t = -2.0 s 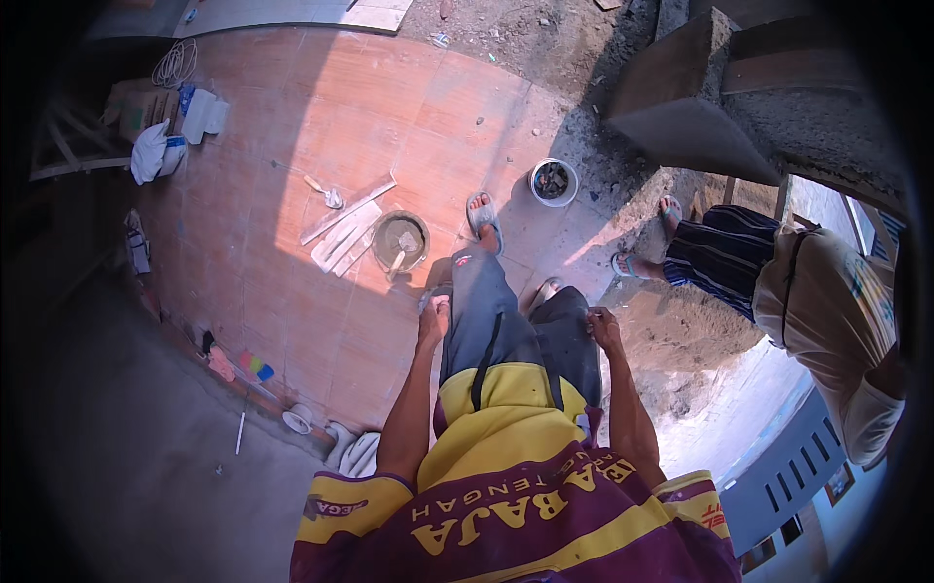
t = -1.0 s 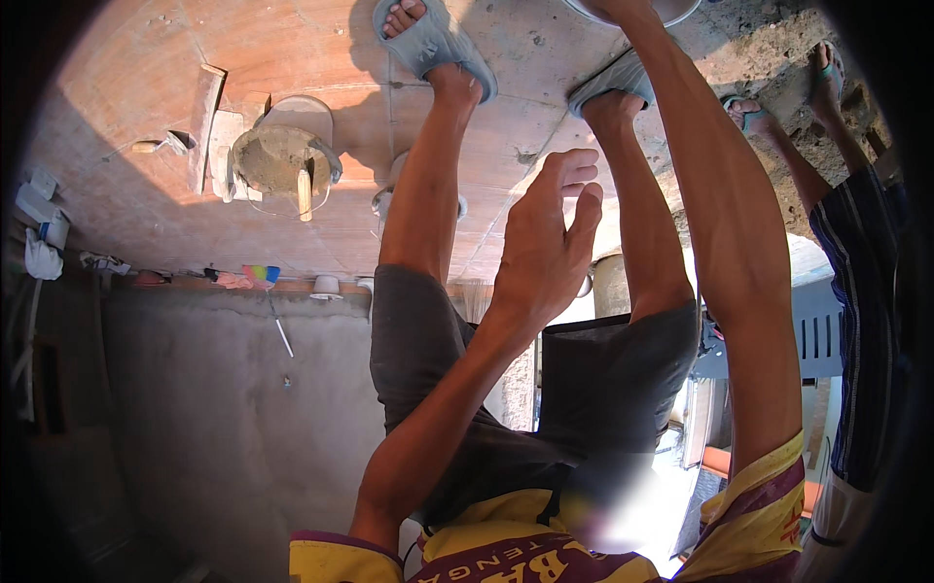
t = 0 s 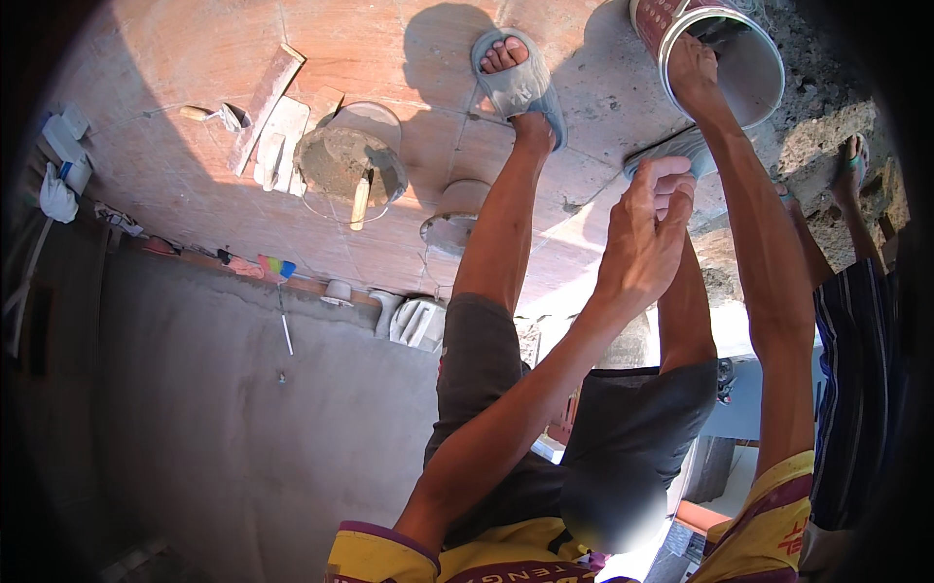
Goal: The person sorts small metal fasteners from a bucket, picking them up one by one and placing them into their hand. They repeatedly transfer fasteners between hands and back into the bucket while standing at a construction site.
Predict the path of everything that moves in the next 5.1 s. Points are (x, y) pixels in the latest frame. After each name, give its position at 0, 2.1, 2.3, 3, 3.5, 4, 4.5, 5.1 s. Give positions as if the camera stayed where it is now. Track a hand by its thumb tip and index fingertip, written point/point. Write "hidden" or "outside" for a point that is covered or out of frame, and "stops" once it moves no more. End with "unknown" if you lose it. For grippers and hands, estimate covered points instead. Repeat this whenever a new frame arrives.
white plastic bucket: (712, 55) (703, 64) (706, 73) (693, 63) (685, 70) (718, 83) stops
black and yellow pincers: hidden (688, 165) (660, 141) (652, 113) (677, 79) (665, 83) (705, 96) (705, 96)
bunch of rusty nails: hidden hidden hidden hidden hidden (729, 112) (729, 195) (734, 191)
left hand: (688, 189)/(678, 168) (717, 166)/(703, 135) (693, 143)/(686, 119) (676, 125)/(662, 81) (692, 126)/(675, 87) (680, 119)/(663, 99) (719, 129)/(746, 161) (727, 145)/(749, 147)
right hand: (675, 55)/(672, 41) (684, 80)/(674, 55) (656, 57)/(660, 37) (637, 53)/(642, 41) (653, 76)/(648, 58) (729, 128)/(722, 133) (748, 197)/(718, 184) (752, 208)/(735, 188)

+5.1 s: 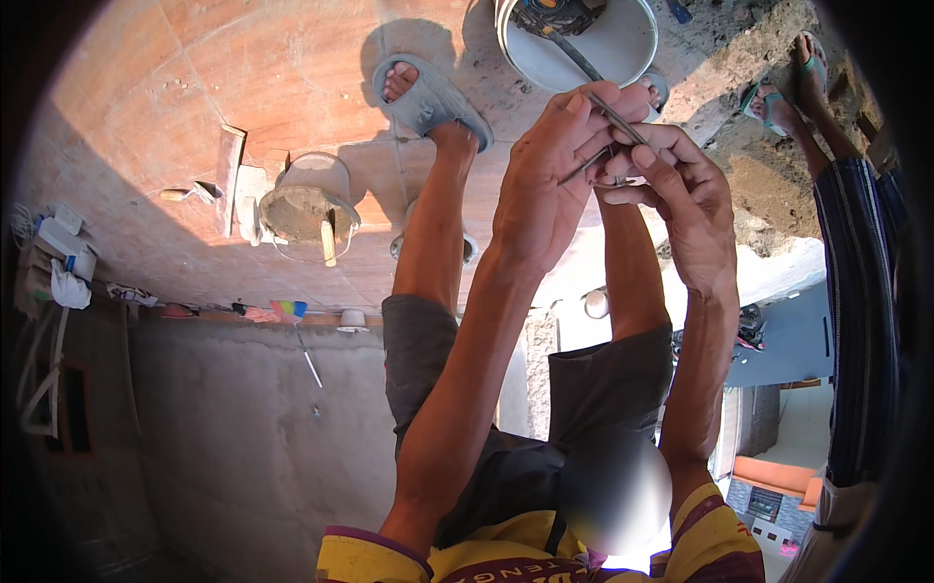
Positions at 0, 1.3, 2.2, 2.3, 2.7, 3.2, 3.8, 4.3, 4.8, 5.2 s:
black and yellow pincers: (569, 51) (569, 51) (569, 51) (587, 62) (559, 66) outside outside stops
bunch of rusty nails: (607, 143) (570, 104) hidden hidden hidden hidden hidden hidden hidden hidden
left hand: (565, 99)/(614, 87) (512, 87)/(538, 66) (564, 29)/outside (566, 10)/outside (566, 58)/(572, 9) outside (544, 20)/outside (538, 4)/outside (539, 5)/outside outside
right hand: (639, 154)/(618, 138) (660, 100)/(625, 83) (603, 47)/(602, 32) (600, 41)/(599, 25) outside (553, 19)/outside (547, 11)/outside (542, 1)/outside (534, 1)/outside (546, 19)/(541, 2)

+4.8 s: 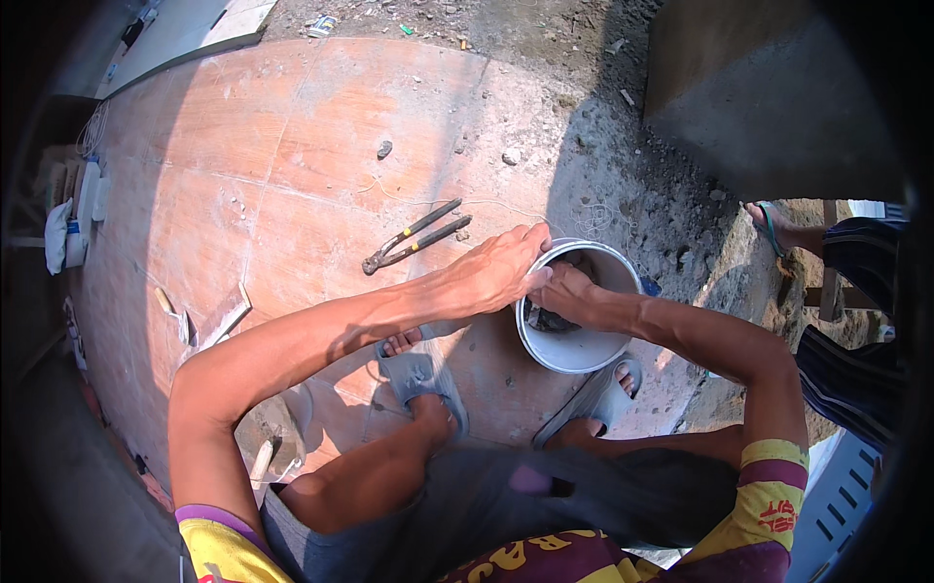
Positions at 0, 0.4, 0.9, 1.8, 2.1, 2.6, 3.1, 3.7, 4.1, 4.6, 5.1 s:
bunch of rusty nails: hidden hidden (588, 316) (564, 291) (562, 286) (558, 285) (565, 286) (562, 281) (574, 288) (598, 313) (590, 328)
left hand: (545, 273)/(541, 247) (561, 250)/(553, 239) (573, 237)/(610, 274) (584, 240)/(619, 273) (581, 237)/(621, 272) (570, 231)/(612, 258) (568, 228)/(614, 257) (572, 229)/(618, 259) (582, 237)/(630, 267) (611, 293)/(652, 298) (608, 281)/(648, 309)
right hand: (535, 289)/(522, 276) (544, 300)/(542, 285) (592, 313)/(588, 304) (627, 268)/(611, 247) (641, 227)/(623, 225) (637, 216)/(604, 232) (599, 302)/(606, 283) (692, 230)/(678, 210) unknown

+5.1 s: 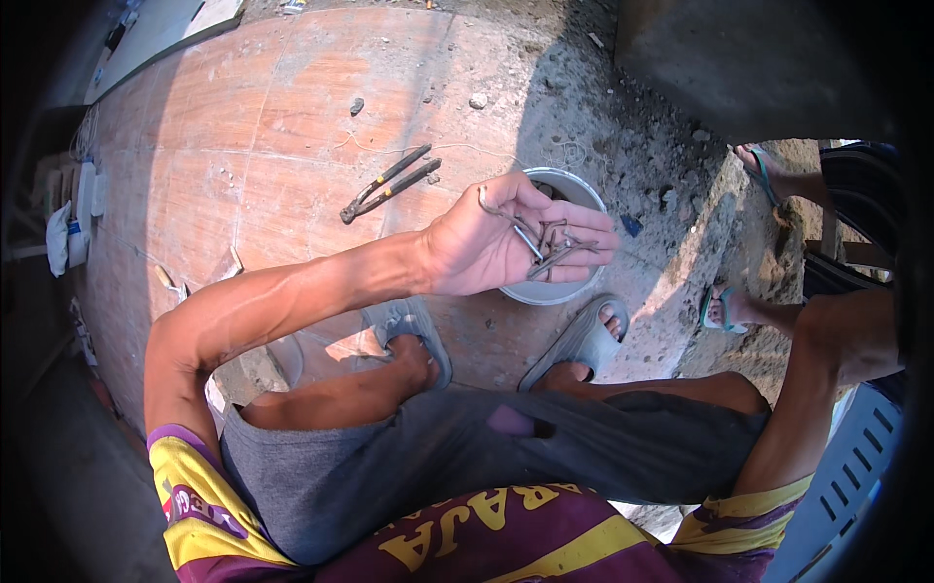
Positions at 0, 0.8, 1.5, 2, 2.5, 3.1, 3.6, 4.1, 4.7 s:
bunch of rusty nails: (543, 243) (554, 236) (561, 208) (531, 193) (540, 180) (543, 185) (530, 204) (534, 207) (525, 213)
left hand: (552, 189)/(610, 228) (556, 143)/(623, 221) (506, 77)/(623, 170) (473, 59)/(596, 118) (476, 51)/(610, 136) (481, 59)/(604, 137) (487, 88)/(584, 154) (513, 110)/(594, 176) (513, 124)/(581, 181)
right hand: (866, 287)/(873, 279) (859, 271)/(864, 262) (592, 154)/(595, 127) (527, 166)/(529, 145) (541, 105)/(534, 107) (535, 148)/(549, 146) (540, 173)/(532, 146) (588, 217)/(571, 194) (561, 222)/(561, 205)

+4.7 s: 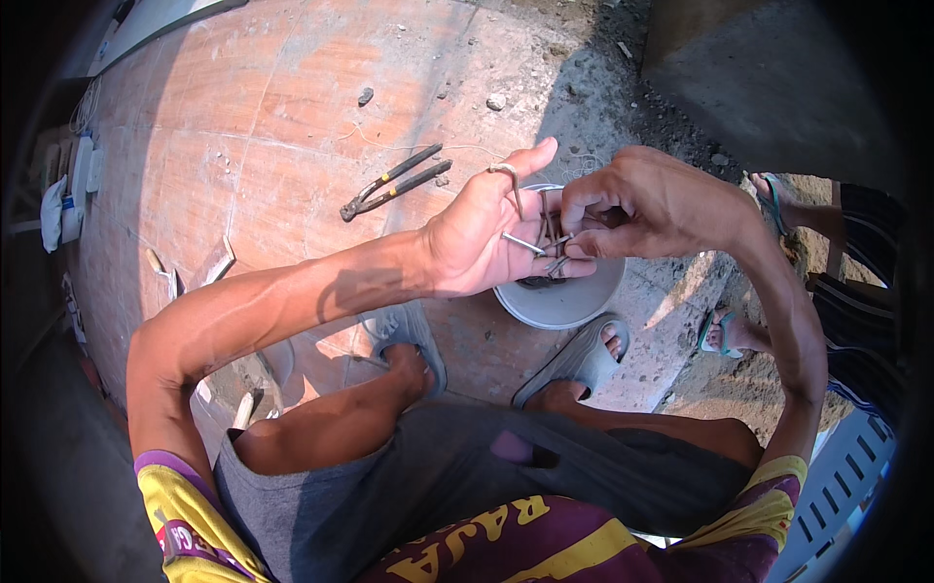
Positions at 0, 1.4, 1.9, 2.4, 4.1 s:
bunch of rusty nails: (546, 239) (539, 228) (544, 235) (546, 226) (551, 210)
left hand: (544, 141)/(608, 209) (543, 146)/(614, 185) (537, 152)/(589, 179) (559, 173)/(596, 217) (565, 159)/(599, 204)
right hand: (586, 255)/(587, 236) (566, 252)/(559, 220) (538, 192)/(537, 197) unknown

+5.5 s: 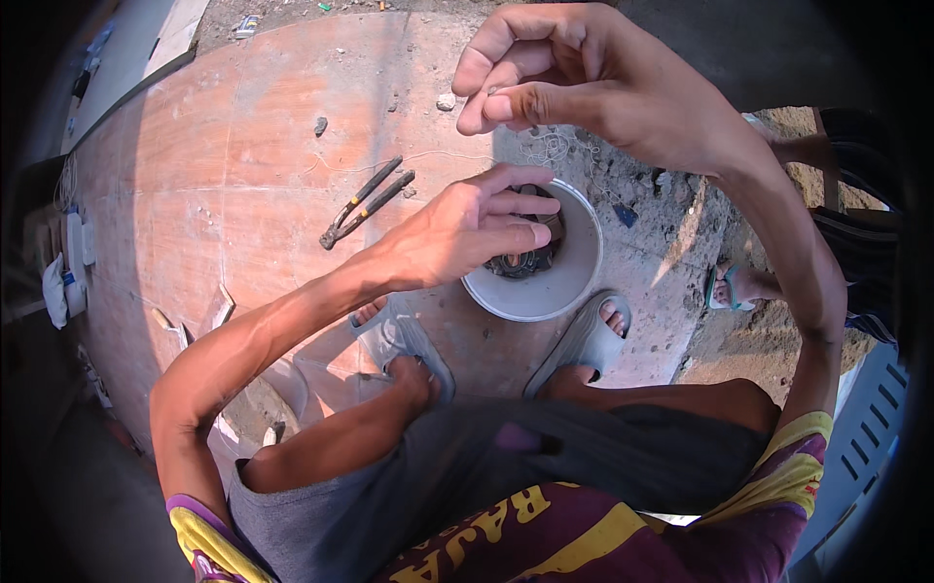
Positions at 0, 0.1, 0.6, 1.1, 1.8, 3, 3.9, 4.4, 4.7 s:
white plastic bucket: (531, 248) (531, 248) (527, 248) (544, 241) (524, 248) (522, 250) (552, 236) (550, 237) (524, 249)
short straight nail: (492, 92) (486, 121) (469, 160) (483, 159) (472, 174) (464, 156) (462, 167) (464, 169) (469, 185)
left hand: (546, 239)/(544, 180) (529, 177)/(541, 143) (470, 185)/(481, 190) (487, 178)/(497, 182) (465, 198)/(468, 186) (466, 171)/(475, 176) (459, 186)/(466, 178) (453, 191)/(469, 187) (464, 204)/(479, 205)
right hand: (496, 88)/(457, 76) (497, 125)/(462, 117) (558, 234)/(546, 228) (500, 215)/(502, 213) (500, 218)/(499, 207) (533, 219)/(523, 213) (521, 216)/(517, 211) (542, 234)/(538, 228) (512, 252)/(508, 255)

